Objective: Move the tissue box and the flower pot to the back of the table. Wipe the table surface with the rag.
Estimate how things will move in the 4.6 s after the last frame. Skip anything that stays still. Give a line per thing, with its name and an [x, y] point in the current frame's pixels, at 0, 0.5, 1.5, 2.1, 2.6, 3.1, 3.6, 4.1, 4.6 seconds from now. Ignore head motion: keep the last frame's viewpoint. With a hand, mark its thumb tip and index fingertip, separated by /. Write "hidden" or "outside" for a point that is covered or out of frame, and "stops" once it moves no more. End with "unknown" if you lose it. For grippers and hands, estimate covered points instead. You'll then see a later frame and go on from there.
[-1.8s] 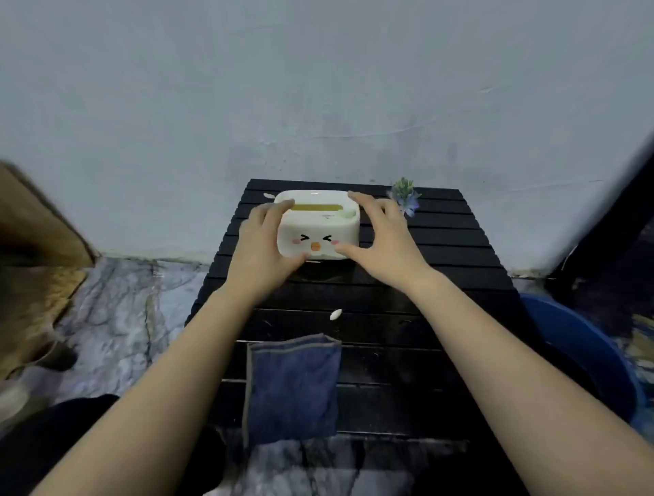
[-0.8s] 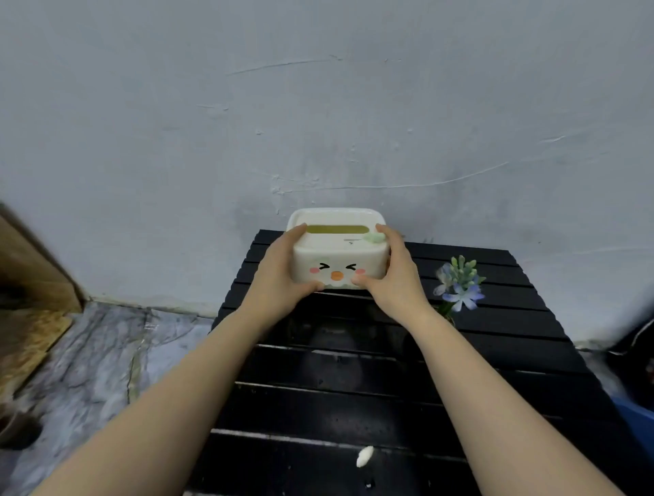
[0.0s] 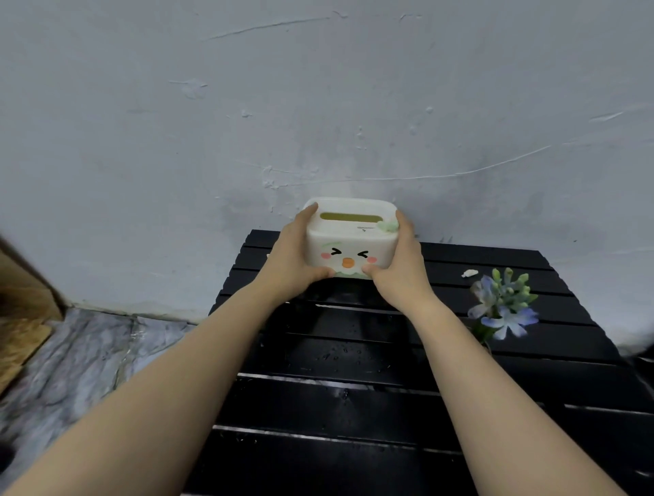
small gray pot with blue flower: [487, 327] [487, 327] [472, 281] [438, 231] [441, 234] [441, 241] stops
blue rag: outside outside outside outside outside outside outside [286, 378] [386, 367]
left hand: [335, 276]/[314, 207] [333, 295]/[337, 285] [407, 377]/[391, 339] [398, 335]/[384, 316] [394, 333]/[382, 315] [375, 467]/[365, 434] outside [281, 462]/[243, 416] [398, 413]/[407, 370]
right hand: [363, 266]/[395, 210] [389, 361]/[393, 314] [435, 307]/[434, 274] [409, 258]/[413, 237] [417, 269]/[424, 238] outside/[438, 456] outside outside outside

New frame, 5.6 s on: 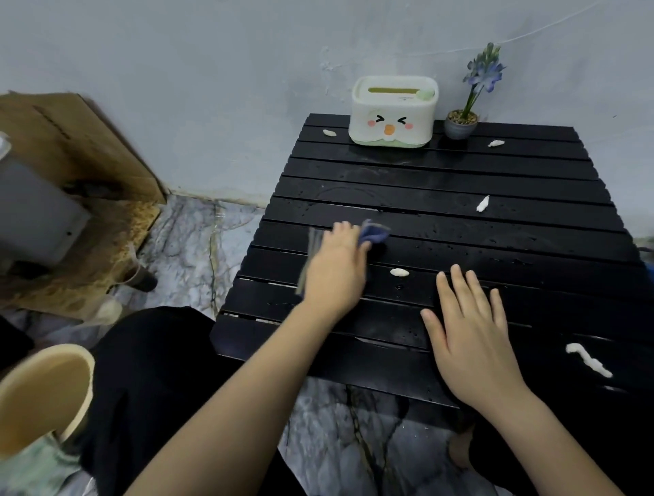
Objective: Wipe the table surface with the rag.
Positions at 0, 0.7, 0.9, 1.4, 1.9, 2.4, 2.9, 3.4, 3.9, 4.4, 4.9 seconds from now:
blue rag: [356, 241] [250, 286] [283, 281] [274, 211] [363, 229] [299, 175] [445, 200] [326, 177] [378, 195] [308, 256] [366, 192]
left hand: [364, 242]/[358, 229] [289, 281]/[277, 253] [314, 287]/[316, 257] [285, 222]/[277, 197] [395, 232]/[396, 211] [316, 171]/[304, 156] [456, 195]/[456, 180] [354, 169]/[347, 159] [388, 166]/[395, 163] [329, 255]/[310, 222] [398, 185]/[375, 165]
right hand: [429, 310]/[444, 277] [430, 314]/[445, 269] [434, 317]/[447, 271] [437, 326]/[450, 275] [436, 322]/[450, 272] [437, 306]/[456, 261] [440, 304]/[460, 259] [441, 302]/[462, 255] [439, 305]/[460, 260] [437, 308]/[458, 262] [441, 303]/[464, 257]

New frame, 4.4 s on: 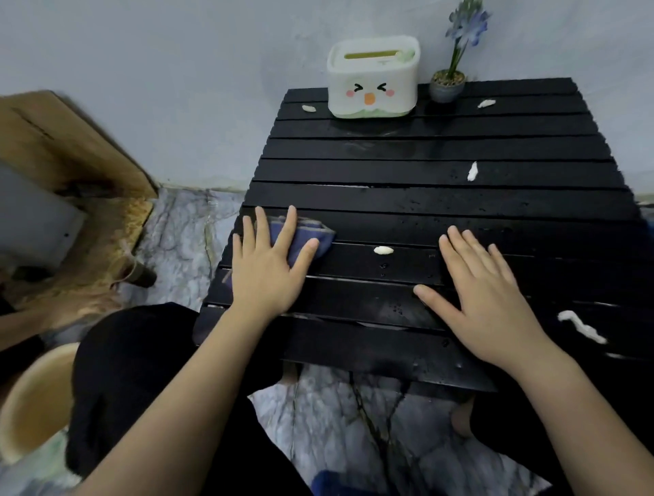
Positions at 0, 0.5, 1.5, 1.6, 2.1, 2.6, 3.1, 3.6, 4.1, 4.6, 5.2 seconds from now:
blue rag: [296, 240] [357, 164] [323, 304] [314, 308] [279, 242] [334, 322] [272, 277] [418, 175] [363, 162] [543, 175] [560, 172]
tapered white paper scrap: [472, 172] [472, 172] [472, 172] [472, 172] [472, 172] [472, 172] [472, 172] [472, 172] [472, 172] [538, 203] [543, 211]
left hand: [308, 239]/[288, 205] [380, 159]/[356, 138] [331, 294]/[324, 246] [305, 260]/[284, 219] [294, 221]/[272, 207] [359, 308]/[346, 275] [296, 251]/[263, 241] [417, 161]/[422, 203] [377, 152]/[349, 140] [553, 167]/[540, 180] [593, 168]/[588, 157]
right hand: [420, 285]/[444, 235] [424, 280]/[449, 230] [423, 286]/[446, 236] [422, 287]/[446, 236] [424, 288]/[447, 238] [423, 285]/[447, 238] [436, 287]/[454, 240] [523, 254]/[539, 212] [555, 243]/[572, 204] [569, 247]/[604, 207] [579, 249]/[616, 207]

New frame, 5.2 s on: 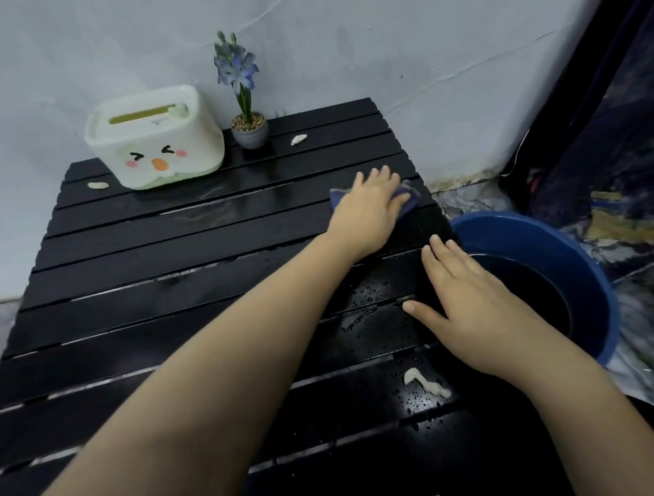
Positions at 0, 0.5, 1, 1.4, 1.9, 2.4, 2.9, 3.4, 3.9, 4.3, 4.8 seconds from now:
blue rag: [378, 199] [284, 186] [377, 149] [410, 197] [190, 327] [343, 317] [179, 300] [367, 254] [470, 188] [305, 446] [425, 358]
small oval white paper scrap: [293, 349] [293, 349] [293, 349] [293, 349] [293, 349] [389, 327] [428, 327] [428, 327] [428, 327] [428, 327] [466, 311]
tapered white paper scrap: [368, 252] [375, 257] [375, 257] [375, 257] [375, 257] [375, 257] [375, 257] [423, 246] hidden hidden hidden
long twisted white paper scrap: [426, 384] [426, 384] [426, 384] [426, 384] [426, 384] [426, 384] [426, 384] [426, 384] [426, 384] [426, 384] [471, 337]
left hand: [401, 192]/[397, 178] [304, 176]/[291, 171] [380, 141]/[379, 133] [442, 196]/[438, 197] [185, 327]/[182, 309] [376, 307]/[369, 278] [190, 286]/[162, 276] [396, 238]/[373, 217] [465, 175]/[472, 202] [328, 455]/[353, 397] [453, 369]/[464, 323]
right hand: [403, 292]/[425, 233] [407, 296]/[428, 235] [409, 304]/[430, 241] [407, 305]/[429, 243] [461, 331]/[485, 274] [462, 341]/[486, 283] [462, 340]/[486, 280] [482, 353]/[516, 292] [492, 357]/[524, 304] [502, 364]/[530, 312] [514, 370]/[529, 318]

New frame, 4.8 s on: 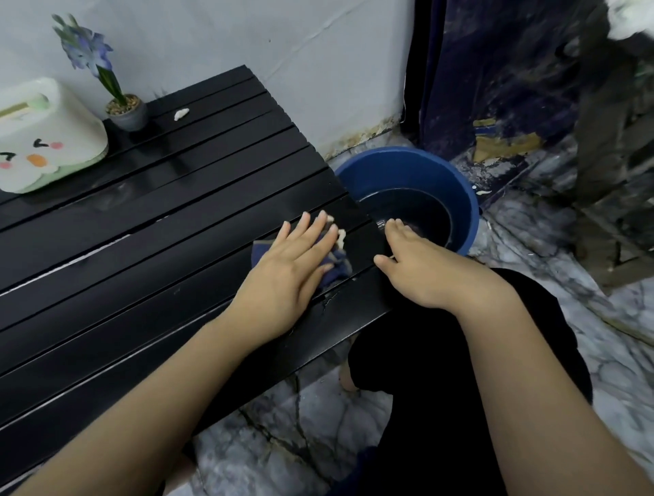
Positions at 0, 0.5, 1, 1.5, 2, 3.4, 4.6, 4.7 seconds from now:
blue rag: [305, 263] [349, 136] [261, 216] [198, 318] [308, 281] [362, 260] [352, 196] [353, 170]
left hand: [325, 264]/[332, 229] [343, 134]/[353, 126] [283, 211]/[282, 186] [197, 330]/[206, 291] [338, 294]/[348, 256] [387, 277]/[399, 244] [380, 202]/[382, 178] [350, 179]/[357, 160]
right hand: [376, 255]/[388, 216] [369, 247]/[384, 213] [363, 250]/[378, 214] [349, 315]/[395, 231] [352, 321]/[395, 235] [370, 325]/[402, 261] [358, 341]/[382, 240] [357, 341]/[377, 244]

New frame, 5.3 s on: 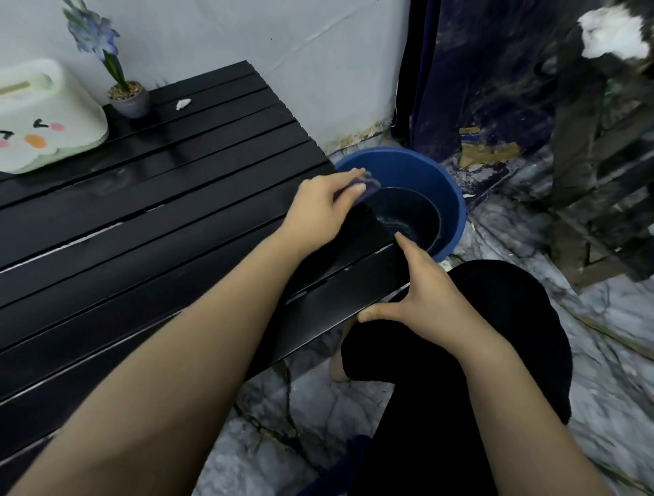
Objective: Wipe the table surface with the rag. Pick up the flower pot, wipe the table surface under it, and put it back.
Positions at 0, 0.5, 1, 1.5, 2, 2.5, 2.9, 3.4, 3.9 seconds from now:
small gray pot with blue flower: [119, 75] [119, 75] [119, 75] [119, 75] [119, 75] [119, 75] [103, 63] [152, 8] outside
blue rag: [359, 187] [221, 258] [81, 326] [190, 283] [168, 206] [102, 179] [115, 175] [119, 157] [201, 95]
short crumpled white paper scrap: [183, 103] [183, 103] [183, 103] [183, 103] [183, 103] [183, 103] [183, 103] [183, 103] [223, 101]
left hand: [357, 188]/[365, 177] [244, 265]/[246, 237] [96, 327]/[89, 298] [182, 293]/[177, 260] [161, 209]/[161, 192] [124, 164]/[120, 150] [140, 173]/[141, 149] [137, 130]/[130, 117] [216, 85]/[224, 85]
right hand: [358, 320]/[380, 231] [312, 228]/[306, 199] [311, 228]/[305, 199] [295, 228]/[296, 200] [240, 214]/[242, 196] [143, 120]/[133, 101] [115, 108]/[105, 89] [159, 59]/[145, 39] [198, 47]/[182, 25]

